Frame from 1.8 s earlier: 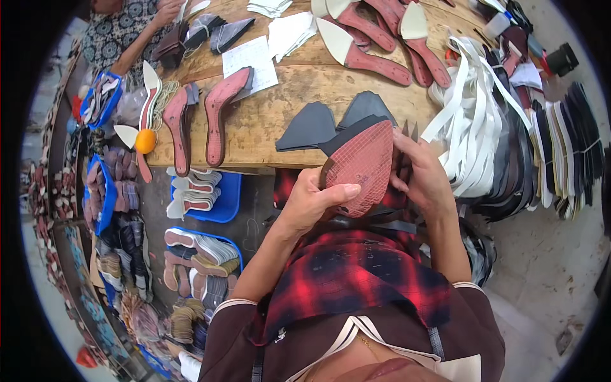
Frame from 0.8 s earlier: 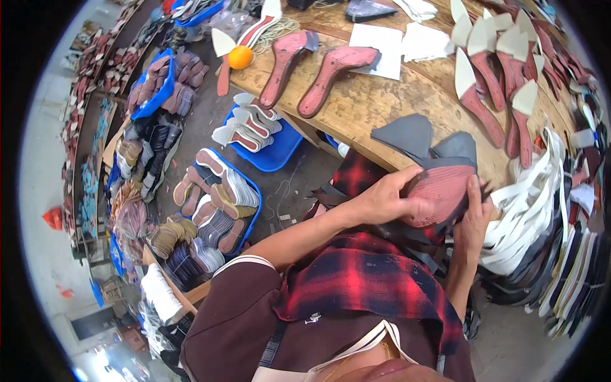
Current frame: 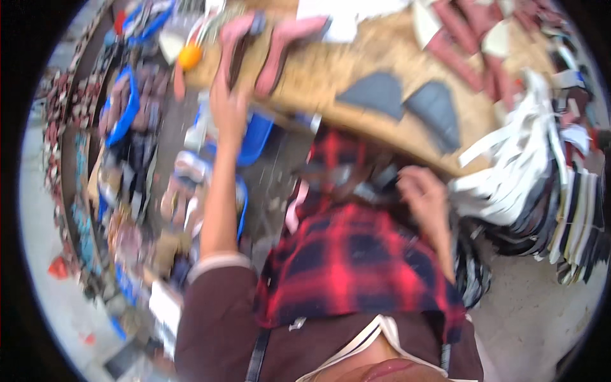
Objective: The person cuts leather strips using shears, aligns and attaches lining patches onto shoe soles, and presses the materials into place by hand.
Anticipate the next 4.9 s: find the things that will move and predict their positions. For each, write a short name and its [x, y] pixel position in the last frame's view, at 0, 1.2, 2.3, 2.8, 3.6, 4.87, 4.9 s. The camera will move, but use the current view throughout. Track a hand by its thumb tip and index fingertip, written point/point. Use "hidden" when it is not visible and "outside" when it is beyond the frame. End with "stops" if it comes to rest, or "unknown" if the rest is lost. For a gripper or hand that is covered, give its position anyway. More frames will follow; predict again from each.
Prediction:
pink shoe sole with dark lining: [234, 40] [227, 56] stops
long dark leather strip: [387, 181] [512, 258] [542, 257] [473, 237] [326, 188] [416, 127] [422, 129]
tangle of leather strip scraps: [339, 179] [348, 183] [319, 151] [297, 173] [311, 184] [294, 196] [294, 196]
left hand: [247, 82]/[226, 66] [370, 226]/[381, 199] [288, 140]/[292, 133] [259, 182]/[276, 186] [289, 199]/[287, 182] [302, 217]/[282, 193] [311, 219]/[292, 197]

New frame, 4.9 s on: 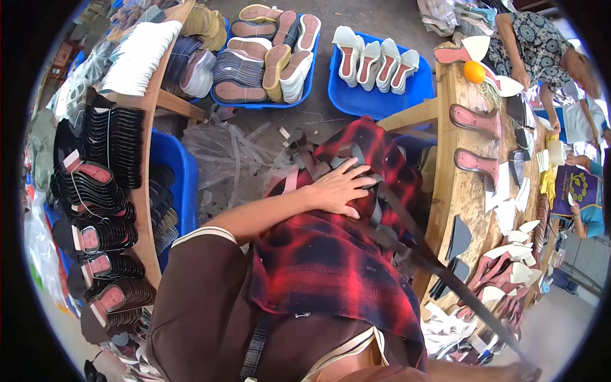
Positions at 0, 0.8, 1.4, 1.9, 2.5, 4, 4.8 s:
long dark leather strip: [449, 277] [447, 328] [473, 335] [475, 325] [471, 316] hidden hidden
left hand: [356, 216]/[369, 192] [423, 102]/[409, 91] [380, 184]/[376, 173] [381, 183]/[376, 171] [380, 182]/[376, 171] [325, 152]/[321, 140] [127, 163]/[108, 160]

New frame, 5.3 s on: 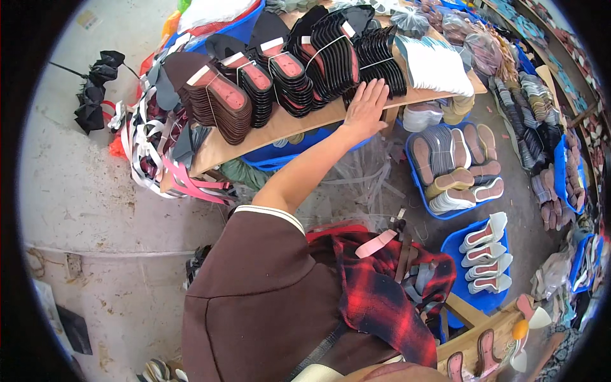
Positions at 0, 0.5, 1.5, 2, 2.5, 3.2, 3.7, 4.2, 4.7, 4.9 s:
long dark leather strip: hidden hidden hidden hidden hidden hidden hidden [425, 346] outside outside
left hand: [388, 124]/[389, 87] [390, 125]/[388, 87] [390, 123]/[388, 87] [393, 125]/[389, 87] [384, 87]/[360, 53] [361, 97]/[339, 60] [356, 99]/[333, 61] [426, 303]/[427, 305] [501, 366]/[496, 378] [552, 306]/[549, 314]
right hand: [426, 314]/[422, 312] [425, 314]/[421, 313] [426, 316]/[422, 314] [426, 317]/[423, 314] [426, 319]/[422, 316] [427, 319]/[422, 317] [426, 319]/[421, 315] [422, 365]/[427, 356] outside outside

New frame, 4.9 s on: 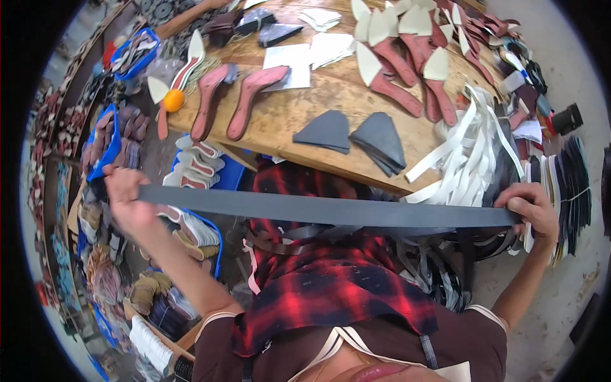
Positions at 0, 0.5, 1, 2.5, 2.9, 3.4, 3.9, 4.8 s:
shears: hidden [508, 193] [534, 261] hidden [429, 189] [470, 215] [466, 168] [420, 154]
long dark leather strip: [329, 210] [390, 166] [468, 243] [448, 182] [414, 166] [428, 201] [446, 166] [399, 142]
pink shoe sole with cream toe: [384, 84] [384, 84] [384, 84] [384, 84] [384, 84] [384, 84] [385, 84] [373, 175]
left hand: [106, 175]/[108, 172] [154, 83]/[166, 78] [471, 268]/[471, 249] [439, 202]/[440, 191] [411, 167]/[413, 170] [420, 178]/[423, 183] [373, 54]/[365, 55] [371, 114]/[372, 121]
right hand: [511, 201]/[504, 207] [493, 198]/[495, 201] [536, 244]/[524, 240] [448, 181]/[442, 184] [433, 172]/[419, 171] [476, 201]/[473, 192] [458, 153]/[453, 152] [406, 139]/[403, 145]

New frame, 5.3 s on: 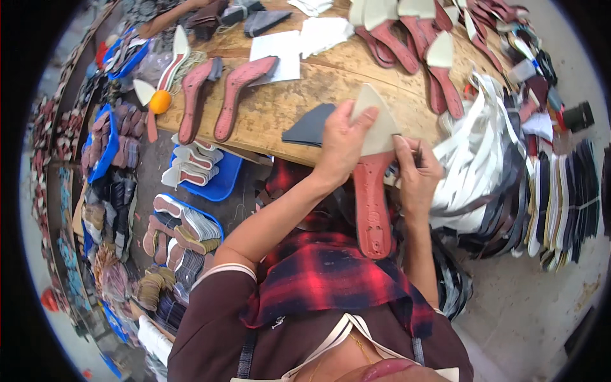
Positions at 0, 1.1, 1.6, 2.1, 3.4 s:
long dark leather strip: [401, 145] [404, 171] [399, 201] [382, 172] [393, 210]
pink shoe sole with cream toe: [372, 167] [371, 156] [381, 225] [374, 195] [366, 230]
left hand: [376, 107]/[376, 107] [366, 184]/[355, 201] [339, 261]/[360, 206] [363, 238]/[363, 202] [343, 225]/[337, 224]
right hand: [399, 142]/[397, 146] [385, 187]/[370, 189] [407, 194]/[410, 194] [409, 178]/[391, 178] [437, 174]/[419, 182]

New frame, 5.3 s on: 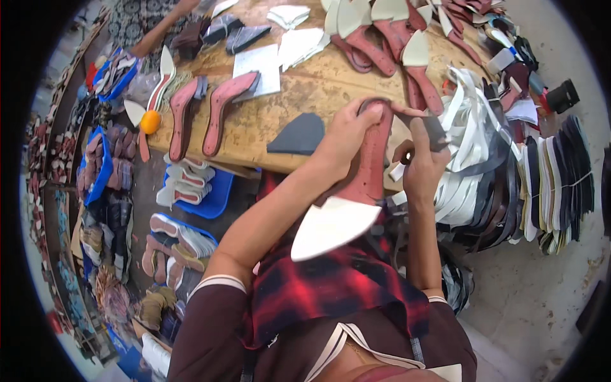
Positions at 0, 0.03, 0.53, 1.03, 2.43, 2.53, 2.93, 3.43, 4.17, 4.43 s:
long dark leather strip: [428, 129] [426, 134] [406, 198] [405, 203] [395, 146] [397, 151] [401, 148] [401, 158] [362, 226] [356, 185]
pink shoe sole with cream toe: [355, 186] [353, 185] [363, 188] [409, 177] [382, 186] [383, 189] [385, 195] [379, 209] [362, 212] [349, 174]
left hand: [387, 115]/[382, 101] [381, 110]/[383, 103] [368, 127]/[370, 122] [386, 205]/[391, 159] [356, 210]/[374, 161] [357, 213]/[376, 164] [357, 216]/[378, 164] [349, 216]/[374, 182] [346, 213]/[359, 204] [337, 151]/[335, 154]
right hand: [413, 123]/[403, 116] [411, 128]/[401, 121] [375, 222]/[382, 182] [417, 203]/[415, 149] [414, 177]/[398, 180] [414, 177]/[396, 181] [413, 180]/[397, 173] [397, 170]/[394, 171] [387, 188]/[381, 178] [373, 159]/[366, 159]

